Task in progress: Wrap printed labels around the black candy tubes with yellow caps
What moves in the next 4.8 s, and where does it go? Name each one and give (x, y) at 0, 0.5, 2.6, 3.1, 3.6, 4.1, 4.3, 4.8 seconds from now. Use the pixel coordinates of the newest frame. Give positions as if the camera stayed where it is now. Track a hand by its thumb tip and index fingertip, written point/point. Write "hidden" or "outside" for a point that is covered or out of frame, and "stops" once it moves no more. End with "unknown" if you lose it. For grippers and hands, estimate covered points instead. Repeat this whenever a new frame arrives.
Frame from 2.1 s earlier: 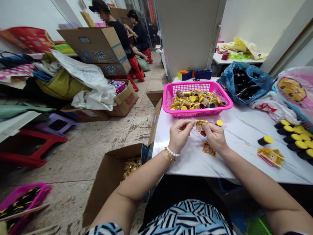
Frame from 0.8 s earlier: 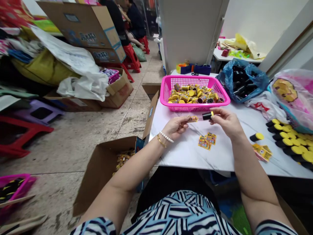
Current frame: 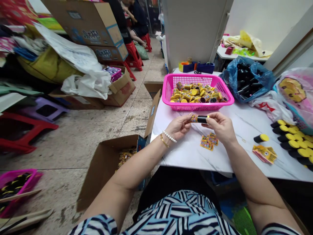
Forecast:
black candy tube with yellow cap: (202, 119) (202, 120) (193, 131) (199, 127) (197, 124) (199, 121) (199, 125) (198, 124)
yellow printed label sleeve: (194, 119) (196, 119) (190, 131) (196, 126) (196, 124) (198, 121) (197, 124) (195, 123)
left hand: (193, 114)/(193, 117) (195, 114)/(195, 118) (193, 122)/(194, 128) (200, 122)/(199, 126) (199, 121)/(196, 122) (200, 120)/(199, 116) (200, 119)/(199, 125) (198, 115)/(198, 125)
right hand: (206, 118)/(207, 118) (206, 120)/(209, 118) (193, 134)/(194, 128) (201, 127)/(202, 124) (198, 126)/(200, 120) (203, 119)/(200, 115) (201, 123)/(199, 120) (201, 123)/(201, 120)

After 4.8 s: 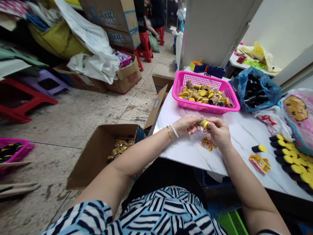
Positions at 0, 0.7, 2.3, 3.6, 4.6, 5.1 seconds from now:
black candy tube with yellow cap: (259, 149) (259, 149) (259, 149) (233, 130) (214, 126) (214, 126)
yellow printed label sleeve: hidden hidden hidden (212, 127) (205, 125) (207, 127)
right hand: (207, 124)/(208, 121) (207, 126)/(205, 122) (193, 125)/(194, 122) (232, 128)/(229, 124) (223, 110)/(218, 113) (215, 117)/(211, 120)

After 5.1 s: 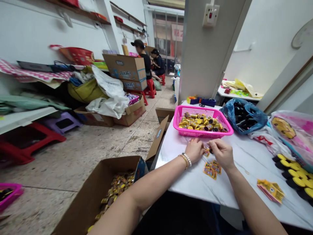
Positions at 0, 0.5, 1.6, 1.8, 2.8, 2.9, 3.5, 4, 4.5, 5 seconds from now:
black candy tube with yellow cap: (211, 151) (211, 151) hidden hidden (213, 151) (214, 152) (211, 143) (206, 144) (207, 144) (199, 145)
yellow printed label sleeve: (206, 151) (206, 149) (205, 144) (203, 144) (198, 143) (198, 142) (197, 141) (199, 143) (200, 143) (196, 145)
left hand: (205, 149)/(204, 147) (202, 145)/(202, 147) (199, 141)/(198, 143) (198, 141)/(199, 142) (198, 142)/(198, 143) (197, 142)/(197, 142) (195, 140)/(195, 140) (197, 141)/(198, 142) (199, 140)/(199, 141) (203, 148)/(201, 143)
right hand: (210, 142)/(207, 145) (211, 141)/(208, 145) (208, 142)/(208, 147) (206, 143)/(208, 148) (212, 154)/(211, 149) (214, 155)/(212, 148) (210, 146)/(210, 138) (206, 144)/(208, 142) (203, 147)/(209, 142) (203, 149)/(204, 142)

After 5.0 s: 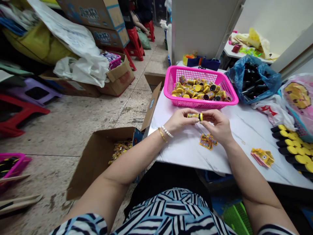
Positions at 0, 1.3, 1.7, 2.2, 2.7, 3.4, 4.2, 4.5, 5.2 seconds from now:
black candy tube with yellow cap: (197, 117) (198, 118) (198, 123) (199, 122) (196, 120) (199, 120) (201, 120) (226, 79) hidden
yellow printed label sleeve: (193, 117) (195, 118) (195, 121) (196, 121) (194, 121) (198, 120) (200, 120) (225, 79) hidden
left hand: (202, 121)/(200, 115) (200, 112)/(199, 116) (203, 117)/(199, 121) (200, 111)/(201, 123) (201, 113)/(199, 119) (201, 112)/(200, 121) (201, 111)/(199, 124) (205, 132)/(205, 133) (206, 145)/(204, 141)
right hand: (201, 122)/(203, 114) (198, 124)/(200, 113) (201, 124)/(201, 119) (203, 122)/(202, 118) (198, 123)/(201, 117) (203, 121)/(203, 117) (199, 123)/(199, 115) (216, 85)/(221, 72) (213, 139)/(212, 135)

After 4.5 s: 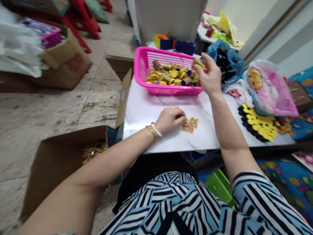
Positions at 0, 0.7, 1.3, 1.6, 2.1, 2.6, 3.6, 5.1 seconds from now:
yellow printed label sleeve: hidden hidden hidden (187, 123) (192, 127) (185, 126) (166, 126) (164, 125)
left hand: (184, 118)/(184, 119) (187, 130)/(184, 127) (188, 127)/(187, 122) (188, 126)/(187, 120) (190, 134)/(190, 125) (186, 129)/(181, 127) (162, 125)/(162, 130) (159, 125)/(159, 126)
right hand: (189, 70)/(193, 56) (192, 124)/(191, 121) (194, 123)/(196, 118) (198, 123)/(198, 123) (198, 121)/(199, 122) (187, 129)/(189, 114) unknown

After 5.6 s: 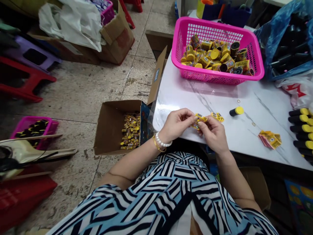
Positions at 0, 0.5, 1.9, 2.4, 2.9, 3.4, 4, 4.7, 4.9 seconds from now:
black candy tube with yellow cap: (237, 112) (237, 112) (237, 112) (237, 109) (231, 111) (212, 116) (209, 119) (197, 121) (198, 121)
yellow printed label sleeve: (200, 122) (198, 120) (197, 120) (195, 120) (198, 114) (198, 117) (198, 117) (195, 120) (196, 120)
left hand: (200, 119)/(195, 118) (191, 114)/(192, 117) (196, 126)/(195, 122) (193, 118)/(191, 121) (196, 112)/(197, 114) (199, 114)/(196, 117) (197, 113)/(195, 117) (203, 125)/(203, 117) (205, 123)/(203, 118)
right hand: (199, 121)/(200, 125) (202, 117)/(199, 123) (197, 121)/(193, 125) (240, 112)/(242, 105) (231, 113)/(234, 105) (215, 116)/(215, 113) (208, 122)/(215, 118) (203, 129)/(207, 118) (205, 129)/(207, 120)

